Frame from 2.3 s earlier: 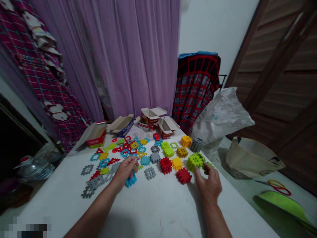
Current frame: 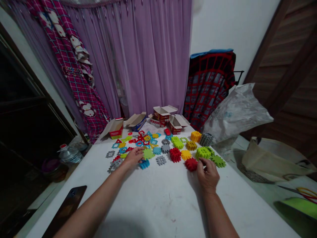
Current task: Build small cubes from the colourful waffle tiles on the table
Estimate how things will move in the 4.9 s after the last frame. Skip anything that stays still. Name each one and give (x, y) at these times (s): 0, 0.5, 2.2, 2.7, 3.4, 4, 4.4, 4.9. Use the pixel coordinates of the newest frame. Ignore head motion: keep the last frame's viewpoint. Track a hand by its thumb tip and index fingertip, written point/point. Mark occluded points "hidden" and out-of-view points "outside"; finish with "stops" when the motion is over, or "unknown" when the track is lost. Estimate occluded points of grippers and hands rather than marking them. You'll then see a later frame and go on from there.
green square waffle tile: (148, 153) (172, 168) stops
lime round waffle tile: (129, 138) (129, 138) (134, 140) (143, 146) (149, 145) (165, 141) (175, 138) (176, 138)
left hand: (145, 154)/(145, 150) (169, 168)/(168, 163) (132, 144)/(135, 141) (143, 144)/(142, 145) (147, 143)/(147, 142) unknown

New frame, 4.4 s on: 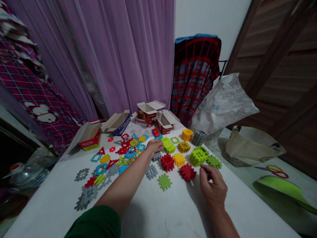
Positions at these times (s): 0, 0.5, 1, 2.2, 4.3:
left hand: (166, 141)/(163, 141) (165, 146)/(164, 145) (163, 146)/(164, 144) (125, 154)/(129, 150) (136, 152)/(132, 149)
right hand: (202, 169)/(200, 167) (202, 168)/(200, 167) (202, 168)/(199, 167) (199, 172)/(198, 169) (194, 172)/(195, 170)

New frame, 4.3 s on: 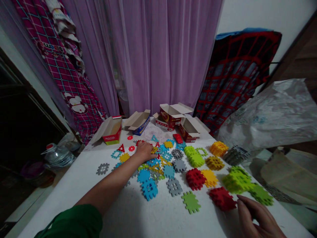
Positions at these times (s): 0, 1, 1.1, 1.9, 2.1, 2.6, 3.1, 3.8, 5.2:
yellow waffle tile with window holes: (155, 150) hidden hidden hidden hidden hidden hidden (161, 152) (182, 178)
left hand: (156, 155)/(152, 151) (160, 144)/(158, 146) (164, 142)/(161, 144) (163, 145)/(161, 142) (170, 148)/(168, 141) (170, 151)/(168, 143) (170, 152)/(167, 145) (156, 151)/(156, 148) (184, 190)/(174, 187)
right hand: (238, 203)/(238, 199) (245, 204)/(242, 200) (245, 204)/(242, 199) (243, 203)/(241, 199) (244, 203)/(241, 199) (249, 202)/(245, 198) (248, 201)/(245, 198) (247, 201)/(244, 198) (245, 207)/(239, 201)

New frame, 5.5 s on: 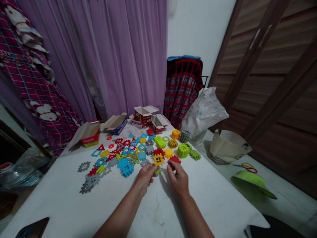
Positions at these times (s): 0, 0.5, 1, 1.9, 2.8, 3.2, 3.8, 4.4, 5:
yellow waffle tile with window holes: (158, 159) (162, 163) (166, 164) (187, 163) stops
solid yellow waffle tile: (143, 140) (143, 140) (143, 140) (143, 140) (143, 140) (143, 140) (141, 140) (142, 145) (139, 151)
left hand: (159, 165)/(156, 168) (164, 169)/(160, 171) (165, 164)/(162, 167) (153, 174)/(153, 175) (119, 167)/(120, 170) (134, 149)/(134, 144) (141, 142)/(140, 138) (143, 149)/(140, 145) (139, 155)/(137, 148)
right hand: (168, 166)/(167, 162) (168, 163)/(168, 164) (167, 171)/(171, 162) (188, 168)/(191, 164) (189, 165)/(193, 164) (196, 164)/(196, 163) stops

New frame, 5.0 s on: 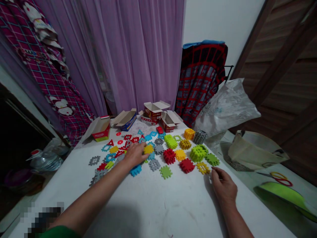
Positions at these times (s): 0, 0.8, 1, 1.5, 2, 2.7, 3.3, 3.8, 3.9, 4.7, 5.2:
solid yellow waffle tile: (148, 149) (156, 178) (158, 177) (161, 174) (159, 176) (159, 176) (159, 176) (159, 176) (159, 176) (159, 176) hidden
solid yellow waffle tile: (113, 149) (113, 149) (113, 149) (113, 149) (113, 149) (115, 148) (119, 181) (121, 182) (120, 182) (159, 173) (160, 175)
left hand: (147, 154)/(146, 147) (154, 186)/(154, 180) (156, 184)/(155, 180) (158, 183)/(159, 178) (113, 165)/(116, 162) (113, 151)/(114, 150) (116, 178)/(119, 175) (119, 190)/(116, 182) (119, 190)/(116, 182) (159, 181)/(155, 172) (159, 182)/(156, 172)
right hand: (213, 171)/(212, 168) (213, 173)/(210, 169) (212, 173)/(210, 169) (212, 174)/(211, 170) (185, 181)/(185, 176) (187, 179)/(188, 176) stops

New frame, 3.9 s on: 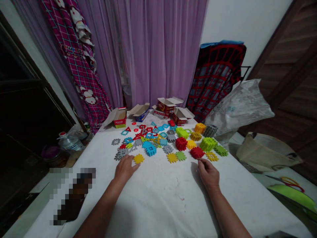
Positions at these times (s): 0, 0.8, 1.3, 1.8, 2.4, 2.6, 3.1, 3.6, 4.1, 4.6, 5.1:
solid yellow waffle tile: (139, 159) (172, 155) stops
light blue waffle tile: (147, 145) (147, 145) (147, 145) (147, 145) (147, 145) (147, 145) (144, 143) (142, 142) (139, 141) (139, 141) (142, 141)
left hand: (137, 164)/(134, 159) (172, 161)/(168, 155) (172, 162)/(168, 155) (158, 158)/(159, 158) (142, 145)/(144, 141) (141, 142)/(142, 139) (148, 142)/(151, 139) (144, 144)/(147, 141) (137, 143)/(139, 141) (139, 146)/(139, 140) (143, 146)/(142, 138)

